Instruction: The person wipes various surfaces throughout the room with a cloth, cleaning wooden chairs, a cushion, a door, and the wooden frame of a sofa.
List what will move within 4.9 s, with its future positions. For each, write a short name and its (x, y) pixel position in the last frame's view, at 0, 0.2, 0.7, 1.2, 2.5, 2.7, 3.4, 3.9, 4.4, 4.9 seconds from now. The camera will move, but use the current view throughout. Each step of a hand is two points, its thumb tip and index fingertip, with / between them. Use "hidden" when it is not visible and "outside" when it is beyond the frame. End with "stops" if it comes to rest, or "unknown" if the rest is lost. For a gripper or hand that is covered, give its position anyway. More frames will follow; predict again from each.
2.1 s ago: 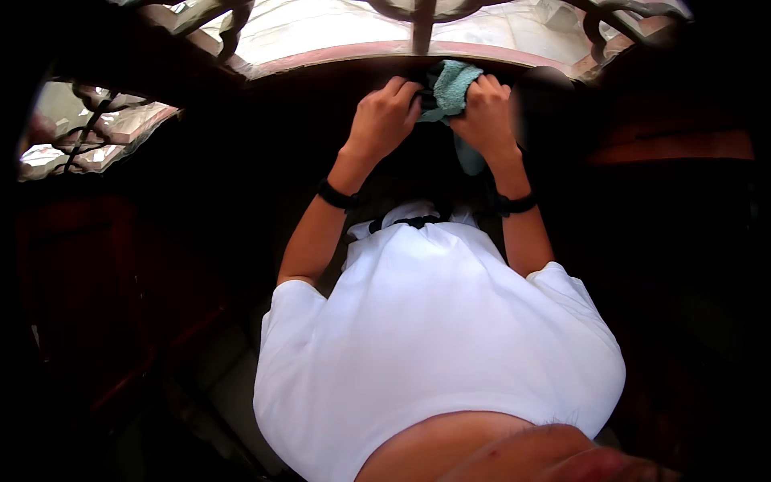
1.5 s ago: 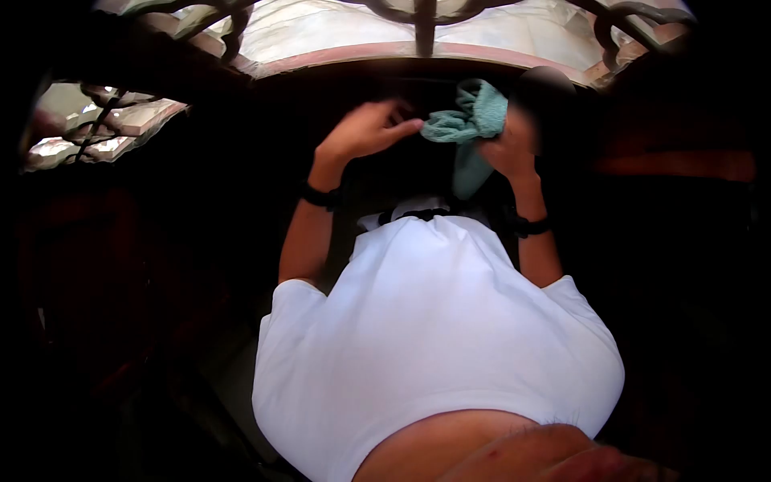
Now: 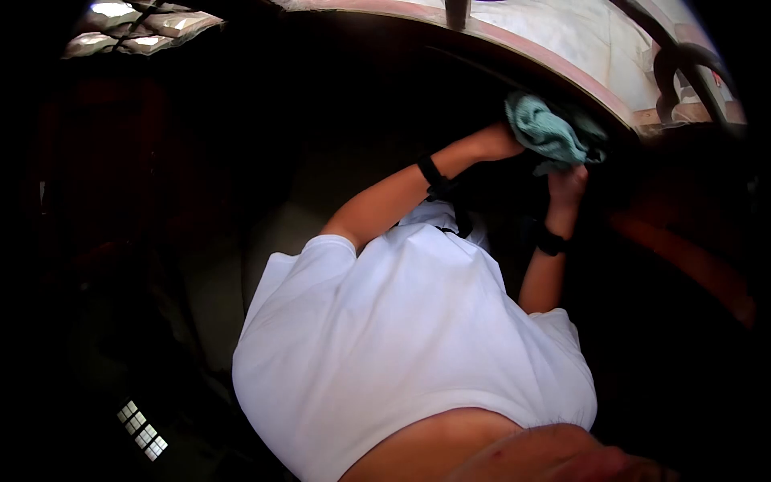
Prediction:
teal cleaning cloth: (548, 130) (562, 135) (473, 78) (588, 135) (558, 106) (568, 100) (487, 76) (491, 77) (477, 79) (432, 46)
left hand: (541, 140)/(551, 124) (548, 140)/(557, 124) (448, 73)/(448, 62) (577, 147)/(585, 148) (541, 119)/(546, 91) (546, 128)/(553, 111) (498, 81)/(491, 54) (494, 84)/(492, 72) (495, 72)/(495, 68) (442, 37)/(440, 31)
right hand: (573, 153)/(566, 131) (585, 154)/(577, 136) (503, 90)/(507, 76) (604, 148)/(605, 134) (558, 113)/(575, 106) (556, 104)/(566, 94) (507, 96)/(507, 86) (509, 86)/(509, 74) (483, 98)/(485, 90) (451, 76)/(452, 60)

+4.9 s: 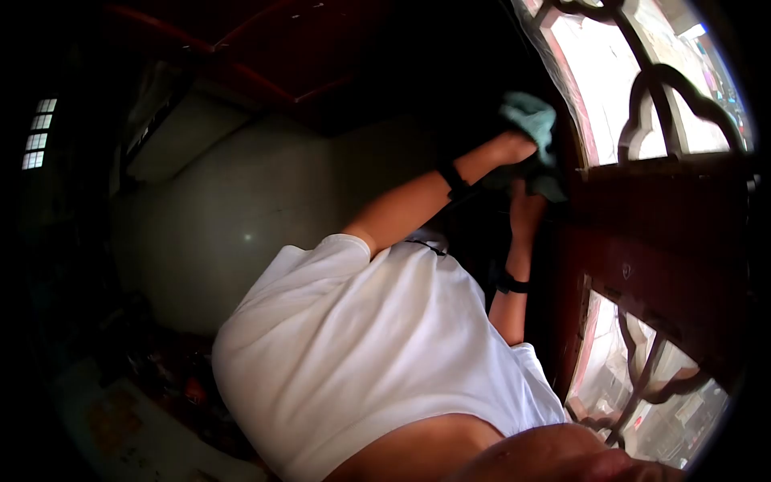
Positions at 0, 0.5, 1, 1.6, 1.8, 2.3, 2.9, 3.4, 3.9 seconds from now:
teal cleaning cloth: (534, 133) (537, 85) (516, 22) (514, 50) (478, 15) outside outside (292, 2) (211, 57)
left hand: (550, 136)/(554, 129) (537, 59)/(520, 30) (502, 16)/outside (497, 49)/(507, 15) (464, 21)/(471, 4) outside unknown
right hand: (516, 172)/(533, 161) (518, 106)/(528, 107) (493, 48)/(525, 33) (500, 83)/(518, 74) (454, 40)/(466, 19) outside outside (299, 10)/(285, 2) (209, 49)/(204, 43)

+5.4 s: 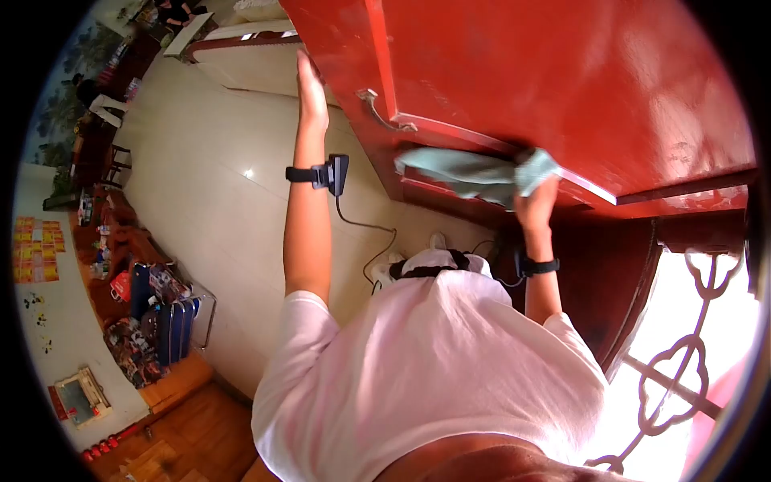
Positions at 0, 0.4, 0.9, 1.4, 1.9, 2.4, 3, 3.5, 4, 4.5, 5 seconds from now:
teal cleaning cloth: (488, 174) (579, 190) (398, 130) (527, 186) (547, 208) (492, 176) (460, 156) (457, 159) (459, 183) (662, 217) (612, 213)
left hand: (302, 51)/(317, 39) (310, 54)/(324, 39) (311, 57)/(326, 41) (299, 73)/(311, 57) (358, 161)/(360, 159) (418, 167)/(414, 167) (370, 117)/(362, 106) (378, 131)/(362, 114) (449, 201)/(452, 186) (231, 128)/(245, 110) (300, 33)/(314, 23)
right hand: (522, 182)/(523, 167) (587, 181)/(595, 172) (416, 122)/(407, 115) (523, 188)/(536, 166) (569, 200)/(568, 184) (506, 192)/(516, 167) (522, 182)/(524, 172) (526, 174)/(531, 166) (460, 203)/(465, 179) (663, 219)/(669, 208) (605, 213)/(615, 196)

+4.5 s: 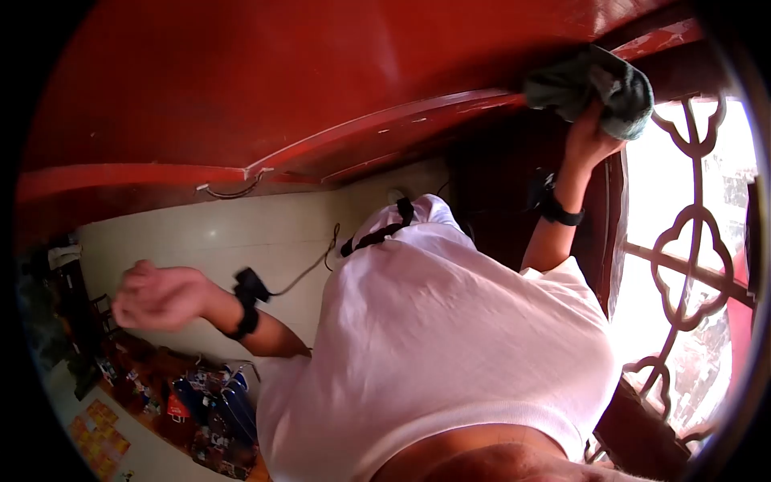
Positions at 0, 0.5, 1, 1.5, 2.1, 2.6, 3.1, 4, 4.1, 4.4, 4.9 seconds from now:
teal cleaning cloth: (596, 89) (532, 104) (562, 88) (480, 53) (281, 32) (268, 125) (208, 96) (209, 116) (169, 123) (150, 143) (159, 113)
left hand: (129, 305)/(126, 283) (107, 195)/(116, 160) (103, 194)/(108, 162) (114, 170)/(117, 143) (115, 166)/(134, 130) (123, 153)/(150, 129) (131, 135)/(145, 124) (142, 129)/(165, 86) (131, 120)/(172, 88) (111, 163)/(144, 115) (140, 134)/(144, 113)
right hand: (599, 91)/(601, 75) (524, 107)/(526, 85) (537, 97)/(542, 73) (462, 51)/(482, 14) (254, 85)/(229, 50) (268, 165)/(245, 146) (205, 138)/(188, 95) (198, 155)/(181, 132) (159, 159)/(154, 129) (168, 172)/(159, 153) (177, 134)/(165, 119)

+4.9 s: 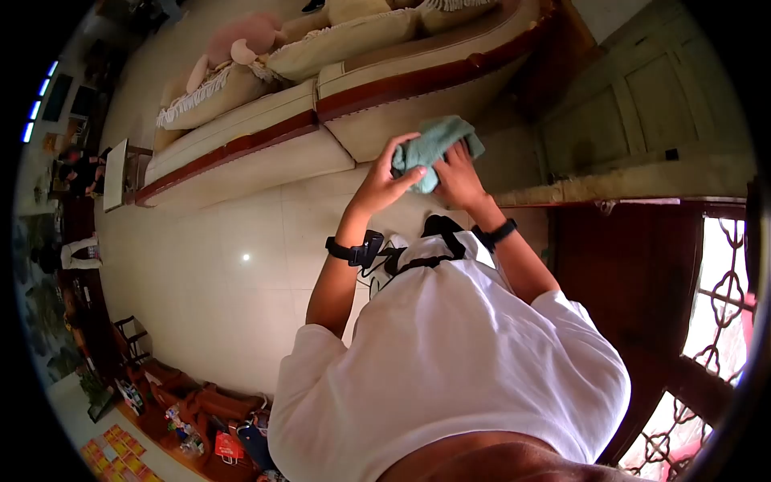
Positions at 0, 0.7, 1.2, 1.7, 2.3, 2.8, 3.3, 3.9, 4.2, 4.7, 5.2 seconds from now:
teal cleaning cloth: (434, 147) (335, 95) (411, 71) (398, 80) (322, 107) (330, 102) (331, 106) (327, 105) (325, 110) (399, 81) (499, 54)
left hand: (427, 174)/(421, 140) (322, 99)/(306, 82) (412, 89)/(392, 63) (392, 94)/(379, 74) (324, 129)/(298, 109) (321, 102)/(307, 104) (306, 113)/(298, 104) (318, 113)/(311, 100) (311, 127)/(304, 101) (368, 94)/(372, 78) (481, 60)/(479, 52)
right hand: (433, 181)/(423, 156) (360, 116)/(346, 99) (420, 92)/(415, 71) (410, 93)/(402, 74) (325, 115)/(331, 96) (333, 104)/(342, 87) (347, 106)/(346, 87) (328, 109)/(337, 97) (339, 109)/(343, 106) (426, 80)/(420, 76) (510, 64)/(505, 53)

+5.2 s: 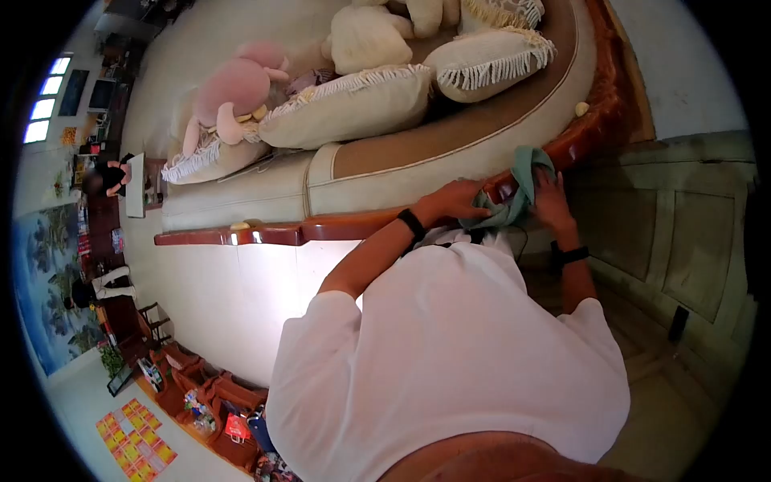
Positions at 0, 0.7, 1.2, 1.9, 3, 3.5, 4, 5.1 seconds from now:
teal cleaning cloth: (516, 190) (508, 176) (498, 168) (435, 211) (466, 205) (450, 201) (404, 202) (448, 181)
left hand: (485, 214)/(489, 189) (505, 183)/(494, 174) (483, 159)/(479, 159) (407, 224)/(399, 196) (437, 219)/(439, 185) (404, 218)/(395, 205) (371, 236)/(369, 213) (501, 212)/(471, 175)
right hand: (528, 198)/(527, 178) (524, 191)/(518, 174) (505, 164)/(511, 154) (456, 217)/(453, 192) (492, 213)/(501, 199) (479, 190)/(491, 176) (440, 197)/(450, 186) (495, 213)/(484, 196)

